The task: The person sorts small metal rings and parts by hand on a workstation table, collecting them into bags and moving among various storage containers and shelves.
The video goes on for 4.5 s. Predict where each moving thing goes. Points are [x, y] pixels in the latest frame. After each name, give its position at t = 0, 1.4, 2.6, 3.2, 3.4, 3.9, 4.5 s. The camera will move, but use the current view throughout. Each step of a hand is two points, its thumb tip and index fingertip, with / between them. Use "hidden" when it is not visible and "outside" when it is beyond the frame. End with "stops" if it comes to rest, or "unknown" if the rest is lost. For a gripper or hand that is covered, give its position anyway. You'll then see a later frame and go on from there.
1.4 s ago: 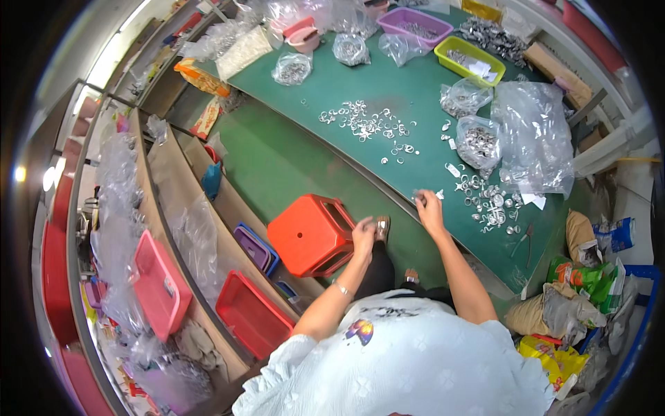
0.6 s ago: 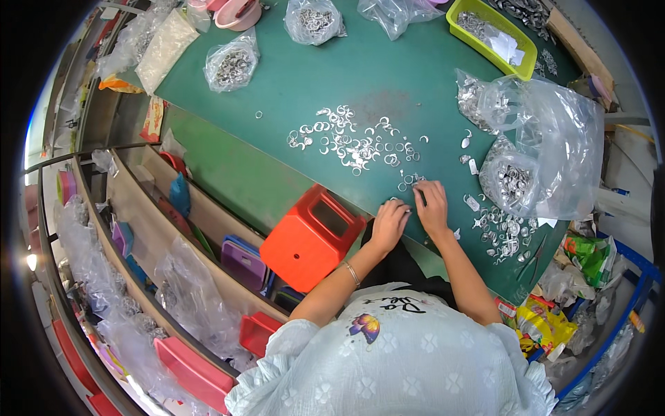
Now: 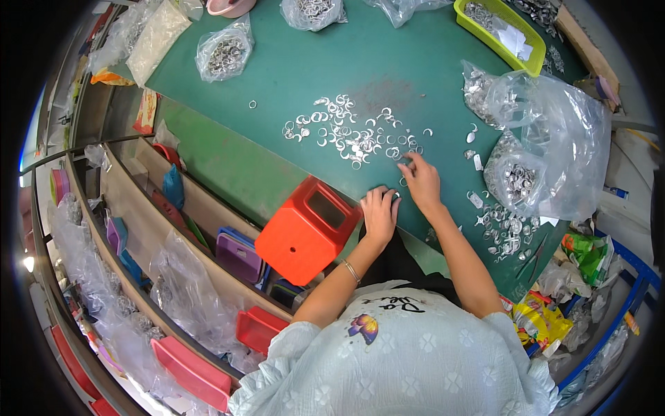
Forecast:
bunch of small metal rings: hidden [408, 151] [399, 158] [394, 152] [392, 149] [388, 141] [383, 130]
left hand: [397, 200]/[394, 190] [367, 170]/[356, 163] [369, 176]/[374, 174] [365, 162]/[358, 151] [368, 153]/[361, 144] [365, 178]/[370, 171] [354, 173]/[358, 164]
right hand: [402, 165]/[407, 158] [409, 132]/[412, 143] [394, 137]/[399, 154] [379, 147]/[381, 149] [376, 145]/[378, 137] [347, 137]/[360, 129] [375, 124]/[377, 123]

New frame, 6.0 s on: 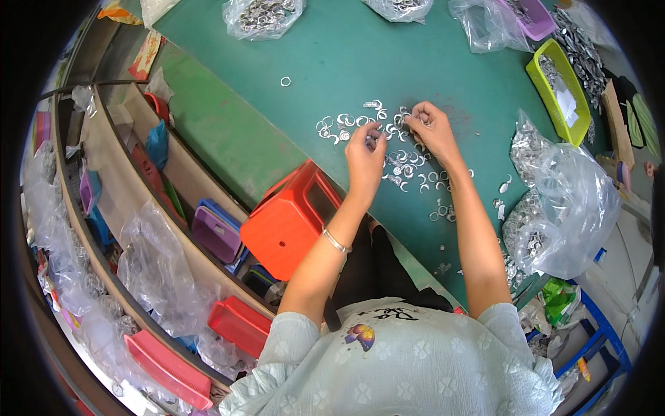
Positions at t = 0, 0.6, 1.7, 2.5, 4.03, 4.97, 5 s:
bunch of small metal rings: [421, 119] [434, 131] hidden [399, 127] [446, 206] [461, 222] [460, 220]
left hand: [385, 138]/[379, 128] [403, 131]/[398, 129] [390, 176]/[391, 176] [333, 138]/[319, 130] [420, 192]/[424, 188] [438, 190]/[438, 181] [437, 185]/[436, 175]
right hand: [408, 119]/[413, 120] [419, 126]/[419, 125] [365, 112]/[377, 120] [400, 110]/[396, 117] [454, 184]/[450, 199] [470, 199]/[457, 201] [469, 196]/[457, 199]

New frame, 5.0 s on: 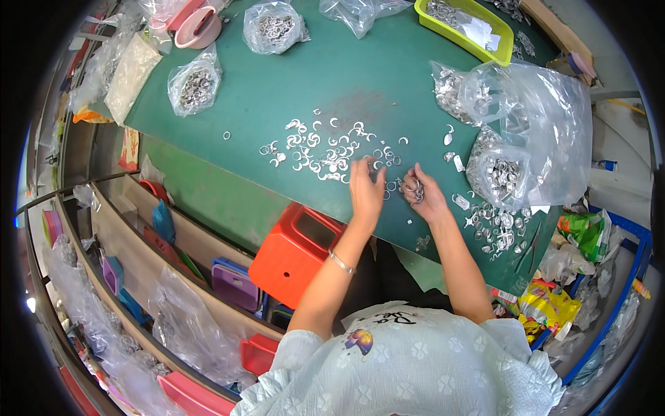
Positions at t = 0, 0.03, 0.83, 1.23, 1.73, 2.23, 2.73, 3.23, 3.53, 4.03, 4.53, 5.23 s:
bunch of small metal rings: [418, 190] [418, 189] [419, 172] [419, 184] [418, 198] [415, 206] [430, 205] [423, 209] [419, 208] [411, 202] [414, 199] [410, 183]
left hand: [381, 171]/[377, 163] [378, 167]/[373, 159] [376, 175]/[379, 173] [382, 198]/[378, 195] [380, 197]/[378, 195] [412, 211]/[413, 202] [370, 185]/[382, 172] [393, 199]/[401, 184] [399, 202]/[400, 183] [399, 205]/[404, 181] [390, 193]/[390, 174] [376, 187]/[373, 173]
right hand: [416, 165]/[406, 173] [415, 163]/[405, 172] [410, 156]/[404, 155] [389, 156]/[398, 152] [418, 178]/[422, 193] [416, 189]/[404, 194] [433, 185]/[424, 185] [423, 191]/[412, 189] [420, 189]/[410, 185] [413, 185]/[407, 184] [419, 178]/[409, 181] [405, 173]/[401, 171]

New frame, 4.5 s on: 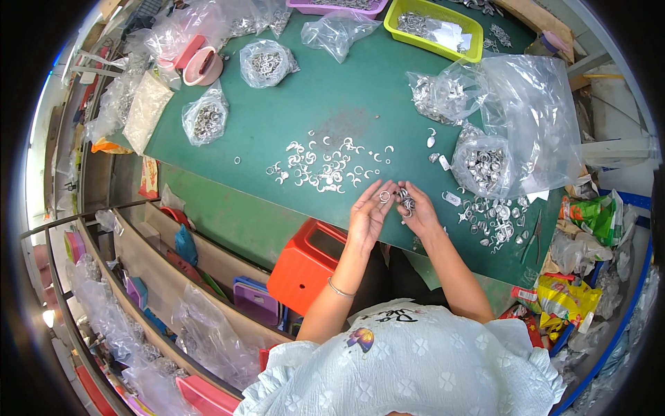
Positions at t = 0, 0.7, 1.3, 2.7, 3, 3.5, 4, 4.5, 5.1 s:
bunch of small metal rings: [406, 201] [403, 187] [414, 203] [411, 213] [412, 211] [413, 218] [413, 210] [412, 207] [415, 216]
left hand: [380, 196]/[381, 180] [371, 194]/[368, 182] [372, 198]/[373, 186] [409, 219]/[404, 216] [404, 215]/[405, 215] [408, 222]/[415, 215] [382, 193]/[383, 183] [390, 203]/[394, 194] [394, 208]/[410, 211]
right hand: [409, 181]/[400, 185] [396, 178]/[394, 177] [417, 185]/[409, 186] [418, 202]/[407, 197] [419, 201]/[410, 197] [414, 199]/[406, 200] [416, 194]/[404, 195] [411, 192]/[406, 188] [423, 196]/[413, 205]

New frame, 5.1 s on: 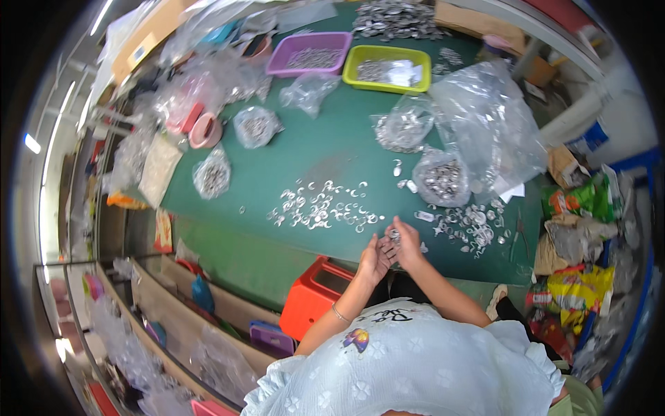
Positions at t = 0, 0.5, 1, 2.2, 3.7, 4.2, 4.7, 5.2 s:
bunch of small metal rings: [394, 237] [353, 220] [296, 189] [288, 191] [246, 181] [251, 198] [201, 183] [225, 207]
crumpled clear plastic bag: [309, 93] [309, 93] [309, 93] [291, 85] [283, 94] stops
flat clear plastic bag: hidden hidden hidden hidden [168, 140] [169, 136] [169, 152] [185, 165]
left hand: [376, 234]/[390, 235] [353, 203]/[361, 203] [288, 176]/[302, 170] [287, 177]/[288, 181] [196, 149]/[186, 149] [186, 140]/[186, 140] [200, 175]/[197, 173] [212, 192]/[208, 190]
right hand: [396, 218]/[390, 227] [356, 206]/[349, 205] [313, 127]/[333, 109] [300, 88]/[307, 88] [247, 167]/[243, 171] [255, 185]/[251, 188] [201, 170]/[202, 171] [225, 194]/[225, 196]

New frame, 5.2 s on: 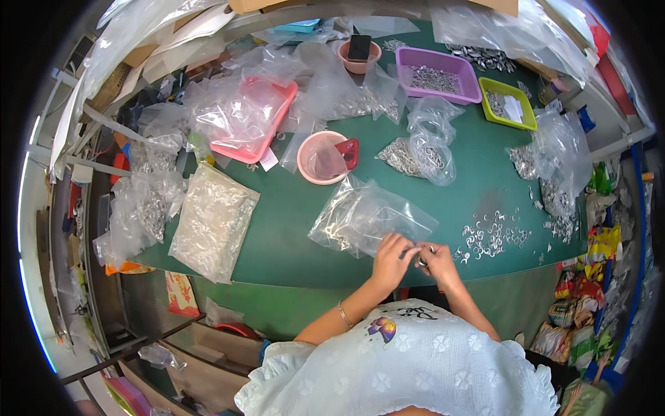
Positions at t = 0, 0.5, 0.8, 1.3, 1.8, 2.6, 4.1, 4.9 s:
bunch of small metal rings: [423, 262] [441, 237] hidden hidden hidden hidden hidden hidden
flat clear plastic bag: [396, 218] [432, 217] [456, 229] [445, 228] [394, 290] [424, 414] [440, 414] hidden
left hand: [416, 248]/[410, 247] [442, 246]/[438, 242] [438, 222]/[434, 223] [437, 240]/[437, 211] [395, 275]/[398, 268] [424, 395]/[421, 393] [431, 392]/[434, 393] [396, 291]/[379, 289]
right hand: [418, 245]/[411, 249] [457, 226]/[440, 224] [450, 235]/[447, 223] [440, 244]/[441, 243] [419, 255]/[415, 246] [382, 323]/[377, 323] [402, 323]/[398, 322] [473, 268]/[473, 261]

